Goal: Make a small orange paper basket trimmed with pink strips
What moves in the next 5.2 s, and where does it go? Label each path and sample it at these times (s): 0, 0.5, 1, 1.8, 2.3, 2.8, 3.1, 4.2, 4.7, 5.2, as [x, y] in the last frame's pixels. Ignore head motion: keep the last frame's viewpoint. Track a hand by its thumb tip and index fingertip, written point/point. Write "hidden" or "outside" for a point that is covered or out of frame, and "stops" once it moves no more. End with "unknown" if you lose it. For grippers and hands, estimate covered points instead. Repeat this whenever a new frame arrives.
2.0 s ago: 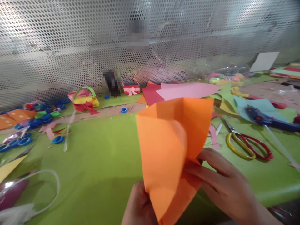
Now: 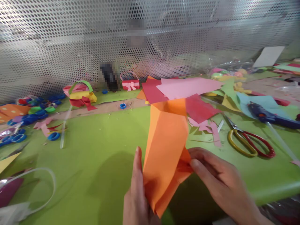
folded orange paper sheet: [166, 153] [164, 156] [165, 150] [159, 152] [152, 149] [158, 151] [165, 158] [170, 159] [174, 157] [165, 142]
left hand: [156, 185]/[137, 152] [168, 183]/[152, 153] [168, 188]/[161, 168] [172, 190]/[164, 173] [169, 184]/[159, 168] [165, 184]/[156, 166] [169, 184]/[159, 157] [172, 192]/[155, 149] [176, 191]/[161, 151] [163, 174]/[157, 164]
right hand: [190, 162]/[187, 162] [188, 176]/[182, 165] [193, 169]/[186, 162] [185, 173]/[185, 162] [195, 169]/[195, 161] [202, 174]/[186, 169] [198, 177]/[194, 187] [195, 177]/[184, 185] [193, 177]/[190, 187] [192, 187]/[194, 156]

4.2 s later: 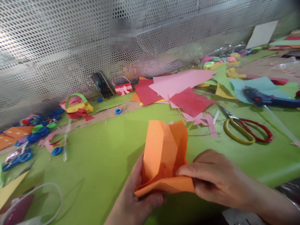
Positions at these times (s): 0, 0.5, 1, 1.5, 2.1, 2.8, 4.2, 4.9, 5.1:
folded orange paper sheet: [165, 159] [168, 158] [157, 145] [161, 150] [160, 156] [154, 145] [164, 157] [171, 167] [168, 165]
left hand: [167, 193]/[151, 151] [168, 192]/[155, 153] [156, 176]/[152, 167] [158, 176]/[155, 166] [157, 177]/[155, 168] [158, 173]/[151, 161] [162, 174]/[166, 176] [166, 180]/[165, 168] [162, 177]/[164, 180]
right hand: [189, 175]/[179, 185] [186, 175]/[185, 185] [184, 186]/[185, 154] [186, 176]/[172, 167] [180, 178]/[187, 188] [183, 179]/[184, 164] [182, 165]/[180, 151] [179, 166]/[173, 165] [178, 166]/[175, 169]

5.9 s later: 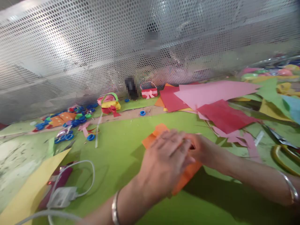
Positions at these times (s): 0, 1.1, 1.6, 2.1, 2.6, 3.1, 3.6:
left hand: [189, 155]/[190, 140] [186, 169]/[174, 139] [188, 171]/[177, 141] [189, 170]/[178, 140] [187, 171]/[179, 140] [186, 168]/[176, 138] [188, 170]/[177, 138]
right hand: [179, 150]/[174, 145] [195, 163]/[186, 150] [192, 154]/[197, 160] [206, 161]/[214, 170] [204, 164]/[199, 167] [199, 166]/[199, 165] [201, 167]/[203, 166]

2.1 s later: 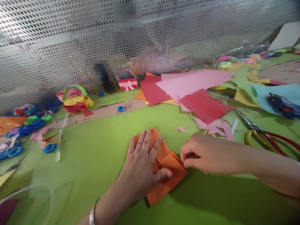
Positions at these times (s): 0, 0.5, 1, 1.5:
right hand: [190, 161]/[198, 172] [189, 165]/[184, 170] [183, 167]/[183, 166] [185, 169]/[187, 167]

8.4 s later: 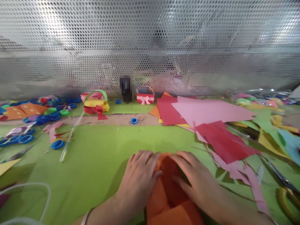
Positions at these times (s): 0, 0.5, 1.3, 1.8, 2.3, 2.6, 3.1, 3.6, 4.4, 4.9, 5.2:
folded orange paper sheet: [170, 193] [171, 189] [171, 188] [169, 193] [171, 203] [171, 202] [170, 204] [171, 208] [171, 185] [174, 190] [171, 190]
left hand: [156, 170]/[160, 156] [163, 175]/[160, 172] [165, 177]/[166, 180] [162, 163]/[167, 161] [167, 173]/[170, 179] [165, 172]/[171, 180] [166, 170]/[170, 183] [168, 169]/[169, 181] [159, 163]/[149, 145] [170, 197]/[149, 149] [158, 177]/[155, 156]
right hand: [178, 171]/[168, 157] [178, 169]/[171, 163] [175, 173]/[172, 171] [177, 174]/[172, 178] [171, 181]/[173, 180] [169, 178]/[172, 182] [170, 176]/[175, 185] [171, 174]/[172, 185] [179, 154]/[176, 159] [178, 163]/[174, 165] [184, 159]/[178, 160]

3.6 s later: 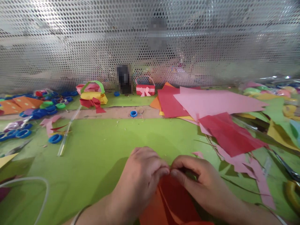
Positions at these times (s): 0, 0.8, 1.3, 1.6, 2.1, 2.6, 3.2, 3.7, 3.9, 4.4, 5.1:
folded orange paper sheet: [171, 202] [171, 179] [174, 184] [171, 184] [186, 196] [184, 203] [183, 200] [185, 192] [184, 193] [180, 199] [177, 201]
left hand: [167, 163]/[169, 175] [158, 157]/[148, 138] [170, 191]/[148, 142] [157, 172]/[155, 150] [175, 175]/[170, 165] [169, 169]/[163, 169] [174, 175]/[178, 171] [188, 202]/[190, 193] [185, 189]/[180, 195] [172, 170]/[168, 188] [169, 168]/[167, 183]
right hand: [171, 169]/[172, 180] [179, 147]/[177, 153] [178, 158]/[174, 159] [185, 153]/[179, 153] [179, 158]/[174, 163] [180, 164]/[176, 169] [183, 165]/[177, 173] [185, 163]/[180, 165] [182, 161]/[175, 164] [178, 166]/[175, 173] [179, 167]/[167, 172]

